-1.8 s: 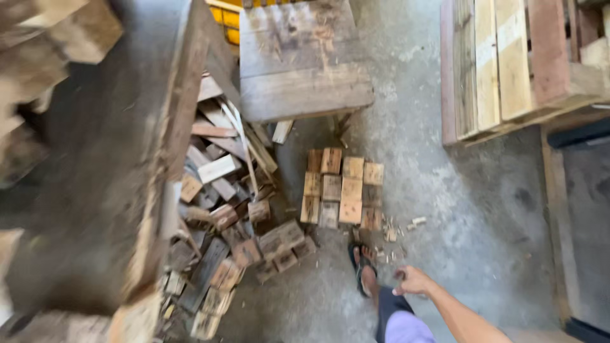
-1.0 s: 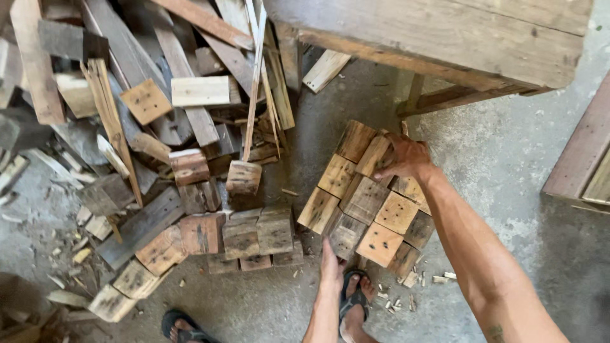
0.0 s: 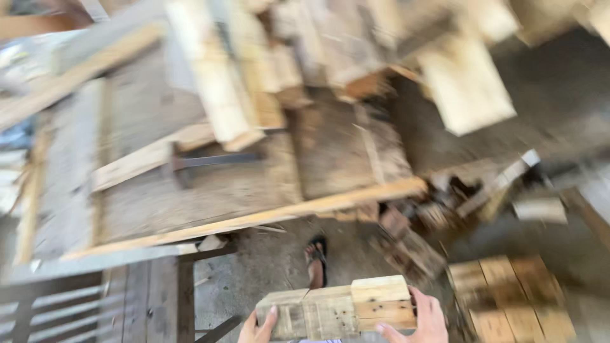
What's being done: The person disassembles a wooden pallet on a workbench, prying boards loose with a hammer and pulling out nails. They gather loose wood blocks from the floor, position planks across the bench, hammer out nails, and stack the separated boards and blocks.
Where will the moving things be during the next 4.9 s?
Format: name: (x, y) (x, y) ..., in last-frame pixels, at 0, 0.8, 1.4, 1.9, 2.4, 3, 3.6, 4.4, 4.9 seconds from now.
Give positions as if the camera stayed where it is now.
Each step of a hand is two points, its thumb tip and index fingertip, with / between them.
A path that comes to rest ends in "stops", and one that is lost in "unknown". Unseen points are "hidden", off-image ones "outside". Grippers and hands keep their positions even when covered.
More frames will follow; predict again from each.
dark gray wood block: (282, 314) (154, 199) (154, 199) (154, 199) (154, 199) (179, 201) (184, 197) (182, 195) (189, 183)
pale gray-brown wood block: (330, 312) (209, 193) (205, 189) (246, 183) (229, 178) stops
yellow-brown wood block: (383, 303) (228, 176) (306, 153) (341, 161) (343, 161) (308, 149) stops
golden plank with brown knot: (212, 71) (212, 71) (212, 71) (212, 71) (212, 71) (212, 71) (210, 62) (206, 49) (205, 50)
left hand: (279, 298)/(272, 295) (166, 199)/(150, 194) (206, 213)/(197, 176) (249, 211)/(239, 169) (186, 209)/(156, 185) (176, 224)/(170, 187) (167, 224)/(153, 189) (185, 216)/(163, 167) (185, 216)/(157, 203)
right hand: (378, 322)/(410, 282) (245, 203)/(260, 153) (328, 183)/(326, 136) (371, 181)/(353, 139) (376, 178)/(353, 137) (335, 175)/(350, 128) (241, 129)/(245, 85) (253, 129)/(251, 86) (251, 129)/(252, 87)

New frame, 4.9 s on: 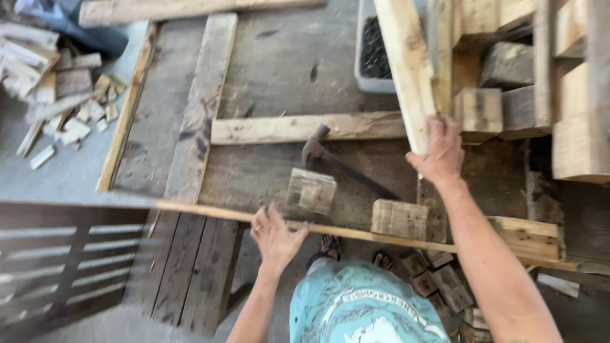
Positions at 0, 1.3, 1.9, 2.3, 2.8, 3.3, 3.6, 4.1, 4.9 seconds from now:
golden plank with brown knot: (407, 57) (413, 124) (338, 126) (491, 95) (396, 223) (385, 220) (378, 218) (379, 217) (395, 218)
left hand: (308, 227)/(275, 199) (309, 181)/(298, 160) (337, 125)/(332, 111) (421, 186)/(434, 131) (405, 246)/(433, 225) (393, 242)/(413, 217) (385, 242)/(404, 214) (388, 242)/(407, 201) (474, 254)/(482, 206)
right hand: (408, 158)/(433, 116) (540, 216)/(470, 196) (389, 258)/(381, 227) (577, 250)/(577, 225) (573, 262)/(598, 250) (531, 254)/(549, 242) (525, 254)/(546, 244) (513, 255)/(529, 248) (500, 256)/(511, 249)

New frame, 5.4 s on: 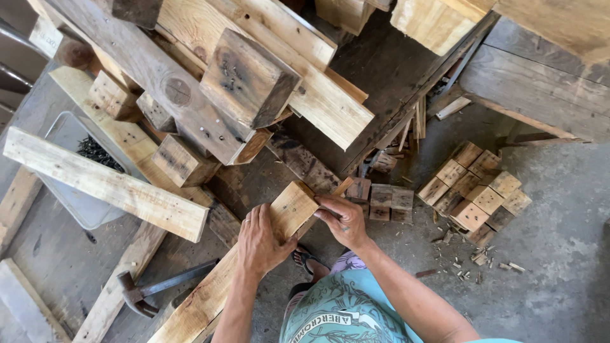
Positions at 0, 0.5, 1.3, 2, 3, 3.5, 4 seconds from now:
yellow-brown wood block: (307, 194) hidden hidden (255, 200) stops
golden plank with brown knot: (221, 283) (232, 274) (220, 274) stops
pale cream plank: (105, 184) (105, 184) (103, 173) (137, 108) stops
claw hammer: (155, 287) (155, 287) (166, 274) (163, 276) hidden hidden (337, 229)
small bunch of dark nails: hidden hidden hidden hidden (123, 164) (94, 169) (107, 187)
left hand: (292, 239)/(265, 204) (296, 235)/(272, 203) (164, 276)/(140, 267) (156, 284)/(144, 262) (133, 162)/(128, 161) (82, 160)/(90, 158) (107, 184)/(111, 178)
right hand: (316, 212)/(316, 200) (326, 206)/(330, 188) (197, 218)/(172, 175) (174, 249)/(157, 209) unknown

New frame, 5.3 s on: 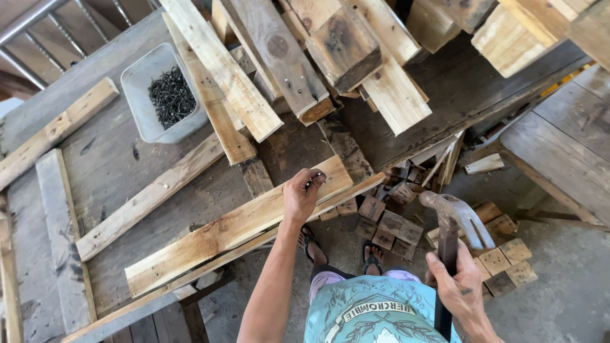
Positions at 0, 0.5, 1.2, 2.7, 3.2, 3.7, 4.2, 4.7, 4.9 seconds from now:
golden plank with brown knot: (240, 225) (240, 225) (240, 225) (236, 224) (226, 226) (227, 229) (226, 232) (237, 228) (237, 227)
claw hammer: (449, 233) (405, 210) (367, 196) (428, 253) (397, 232) (395, 234) (394, 234) (395, 222) (395, 221)
left hand: (325, 176)/(321, 174) (328, 183)/(326, 179) (330, 189)/(329, 183) (303, 213)/(285, 177) (299, 215)/(282, 179) (304, 216)/(283, 180) (310, 215)/(289, 178) stops
right hand: (429, 255)/(434, 243) (394, 233)/(402, 214) (361, 217)/(368, 196) (416, 265)/(423, 252) (387, 245)/(391, 232) (385, 248)/(390, 233) (382, 248)/(388, 234) (383, 237)/(388, 222) (383, 238)/(388, 222)

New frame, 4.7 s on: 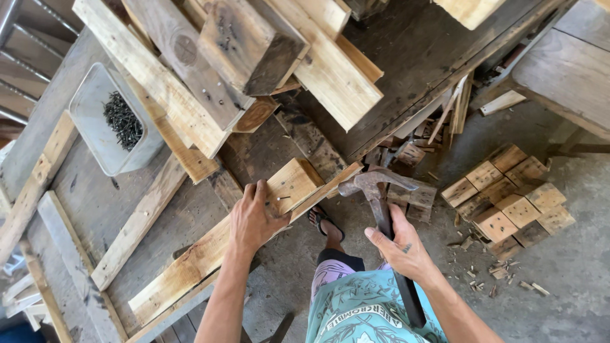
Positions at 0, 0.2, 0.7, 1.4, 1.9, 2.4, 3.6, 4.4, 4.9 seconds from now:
golden plank with brown knot: (220, 242) (220, 241) (205, 246) stops
claw hammer: (381, 210) (381, 210) (378, 207) (333, 161) (362, 138) (356, 146) (336, 173) (367, 100) (329, 154)
left hand: (289, 217)/(261, 179) (289, 216)/(260, 179) (295, 210)/(268, 175) (304, 192)/(277, 162) (304, 192)/(277, 161) (301, 189)/(277, 162) (302, 181)/(280, 161) (301, 182)/(277, 158) (302, 181)/(265, 149)
right hand: (368, 231)/(375, 210) (368, 232)/(374, 210) (374, 226)/(381, 203) (345, 189)/(341, 161) (375, 176)/(379, 154) (368, 181)/(370, 148) (347, 188)/(352, 174) (356, 182)/(361, 159) (339, 184)/(347, 164)

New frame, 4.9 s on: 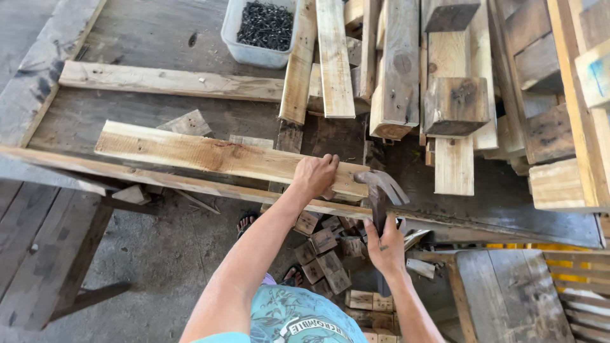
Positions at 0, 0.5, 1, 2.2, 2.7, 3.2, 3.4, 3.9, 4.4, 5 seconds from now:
dark gray wood block: (186, 125) (186, 125) (186, 125) (150, 129) (106, 142) (114, 145) (113, 144) (109, 143) (109, 141) (92, 135)
golden plank with brown knot: (233, 159) (233, 159) (233, 159) (220, 155) (260, 171) (269, 171) (260, 168) (259, 169) (267, 168) (218, 152)
claw hammer: (379, 200) (381, 204) (362, 196) (281, 163) (280, 168) (292, 164) (286, 161) (284, 162) (290, 158) (284, 161)
left hand: (331, 196)/(334, 155) (221, 222)/(229, 234) (135, 199)/(133, 214) (158, 177)/(165, 142) (137, 179)/(149, 140) (146, 179)/(157, 139) (145, 180)/(157, 140) (142, 179)/(154, 139) (143, 175)/(155, 136) (139, 173)/(147, 128)
right hand: (367, 222)/(381, 216) (368, 226)/(381, 224) (336, 219)/(347, 214) (259, 173)/(271, 165) (265, 181)/(285, 180) (273, 180)/(295, 179) (266, 178)/(289, 173) (264, 177)/(287, 175) (272, 177)/(294, 170) (266, 178)/(288, 173)

